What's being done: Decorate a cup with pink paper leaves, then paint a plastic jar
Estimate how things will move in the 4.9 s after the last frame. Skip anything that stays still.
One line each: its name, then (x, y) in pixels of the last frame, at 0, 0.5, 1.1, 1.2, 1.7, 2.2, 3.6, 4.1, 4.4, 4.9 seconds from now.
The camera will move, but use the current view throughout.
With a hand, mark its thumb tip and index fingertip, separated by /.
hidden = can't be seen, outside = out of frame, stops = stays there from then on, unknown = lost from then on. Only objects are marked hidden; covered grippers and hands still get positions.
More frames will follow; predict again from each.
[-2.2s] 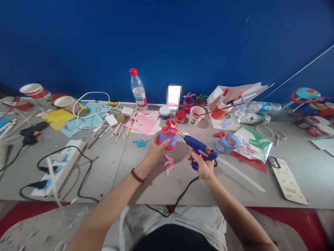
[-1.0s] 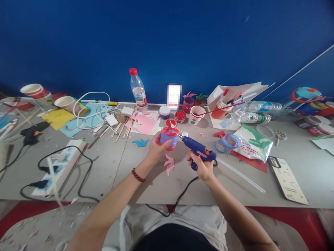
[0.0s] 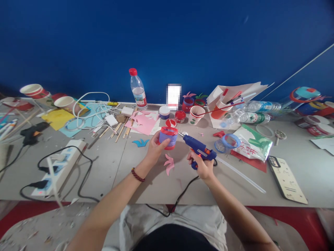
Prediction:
red and purple painted cup: (168, 138) (168, 138) (169, 139) (169, 139) (169, 139) (169, 139) (150, 126) (148, 125) stops
blue hot glue gun: (199, 148) (199, 147) (199, 147) (199, 147) (199, 148) (200, 146) (188, 157) (177, 150) (171, 148) (178, 159)
left hand: (170, 139)/(167, 133) (170, 139)/(168, 133) (171, 140)/(169, 135) (171, 140)/(169, 135) (171, 140)/(169, 134) (169, 139)/(168, 134) (145, 123)/(150, 124) (144, 122)/(148, 123) stops
right hand: (190, 151)/(190, 159) (190, 151)/(190, 158) (191, 150)/(189, 156) (191, 150)/(189, 157) (190, 150)/(189, 157) (192, 149)/(190, 153) (191, 153)/(191, 174) (181, 149)/(185, 158) (178, 146)/(182, 154) (170, 162)/(170, 162)

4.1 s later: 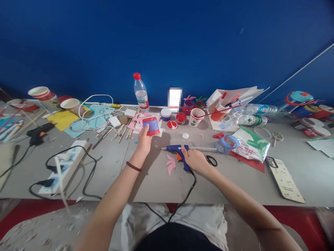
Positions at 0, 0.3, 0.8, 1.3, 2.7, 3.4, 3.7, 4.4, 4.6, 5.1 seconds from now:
red and purple painted cup: (151, 126) (149, 125) (150, 125) (151, 127) (174, 143) stops
blue hot glue gun: (178, 150) (173, 148) (181, 156) stops
pink paper leaf cutout: (171, 164) (171, 164) (171, 164) (168, 168) (181, 129) (179, 130) stops
left hand: (147, 123)/(151, 124) (145, 123)/(148, 124) (146, 123)/(150, 123) (149, 123)/(152, 124) (173, 140)/(175, 137) (174, 140)/(175, 136) (175, 140)/(175, 136) (173, 139)/(173, 135) stops
right hand: (183, 149)/(186, 159) (179, 147)/(183, 155) (171, 162)/(172, 163) (169, 167)/(169, 164) (180, 131)/(179, 126) stops

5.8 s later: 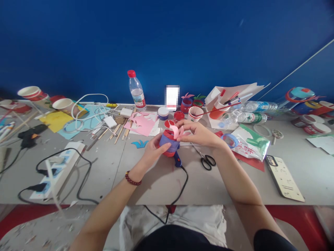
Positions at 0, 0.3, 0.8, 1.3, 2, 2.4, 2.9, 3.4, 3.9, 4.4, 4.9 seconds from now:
pink paper leaf cutout: (175, 131) (175, 131) (173, 134) (169, 145) (169, 146) (170, 141) (171, 134) (172, 132) (173, 132) stops
left hand: (171, 143)/(170, 135) (171, 143)/(171, 135) (169, 145)/(167, 130) (169, 149)/(162, 129) (170, 148)/(164, 131) (170, 146)/(166, 133) stops
right hand: (176, 140)/(178, 140) (176, 140)/(178, 141) (175, 141)/(176, 141) (174, 142)/(172, 149) (171, 148)/(170, 147) (172, 148)/(175, 149) (171, 143)/(175, 144) (171, 138)/(179, 142) (171, 138)/(180, 142) (172, 137)/(178, 143) (171, 139)/(177, 143)

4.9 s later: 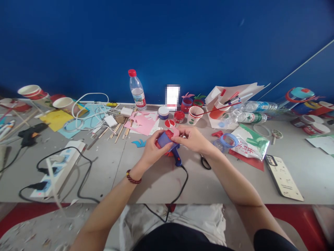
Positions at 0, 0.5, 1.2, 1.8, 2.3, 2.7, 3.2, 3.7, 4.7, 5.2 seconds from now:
red and purple painted cup: (165, 141) (167, 142) (167, 143) (167, 143) (168, 143) (163, 146) (165, 158) (169, 154) (175, 148) (177, 149)
pink paper leaf cutout: (175, 132) (174, 132) (171, 131) (173, 131) (173, 131) (162, 131) (167, 144) (171, 137) (175, 131) (178, 133)
left hand: (172, 143)/(167, 133) (171, 141)/(167, 134) (169, 138)/(168, 134) (170, 140)/(168, 135) (170, 140)/(168, 134) (156, 133)/(170, 138) (159, 142)/(177, 154) unknown
right hand: (171, 138)/(177, 142) (172, 136)/(178, 143) (172, 138)/(175, 142) (172, 138)/(178, 143) (172, 138)/(178, 144) (178, 129)/(173, 127) (170, 142)/(169, 143) (178, 137)/(178, 140) (178, 131)/(177, 133) (180, 136)/(177, 137)

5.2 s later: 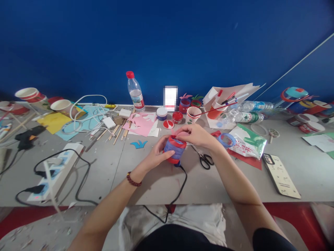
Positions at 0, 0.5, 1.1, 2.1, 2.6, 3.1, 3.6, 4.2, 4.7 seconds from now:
red and purple painted cup: (175, 149) (172, 147) (173, 150) (175, 151) (176, 151) (175, 150) (174, 149) (169, 144) (166, 141)
pink paper leaf cutout: (176, 134) (179, 134) (175, 134) (174, 134) (172, 132) (171, 130) (173, 130) (172, 126) (167, 125)
left hand: (175, 151)/(174, 138) (174, 150)/(172, 137) (173, 152)/(174, 139) (172, 153)/(175, 140) (174, 155)/(175, 141) (173, 154)/(175, 140) (172, 152)/(174, 139) (168, 147)/(170, 136) (164, 140)/(166, 135)
right hand: (178, 137)/(176, 138) (177, 134)/(179, 139) (172, 136)/(173, 137) (169, 137)/(174, 139) (171, 131)/(172, 139) (171, 133)/(175, 137) (174, 129)/(175, 135) (181, 116)/(178, 131) (176, 123)/(177, 128)

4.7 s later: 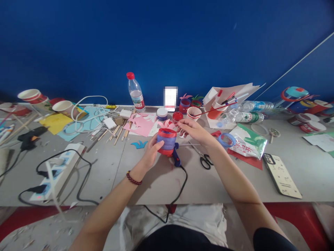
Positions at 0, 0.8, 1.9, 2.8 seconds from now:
red and purple painted cup: (166, 142) (169, 143) (174, 137) (159, 122)
pink paper leaf cutout: (167, 125) (172, 127) (179, 123) (163, 111)
left hand: (164, 140)/(166, 135) (169, 143)/(170, 135) (155, 137)/(155, 138) (154, 136)/(151, 134)
right hand: (176, 123)/(177, 128) (173, 131)/(171, 133) (177, 127)/(176, 127) (167, 115)/(165, 118)

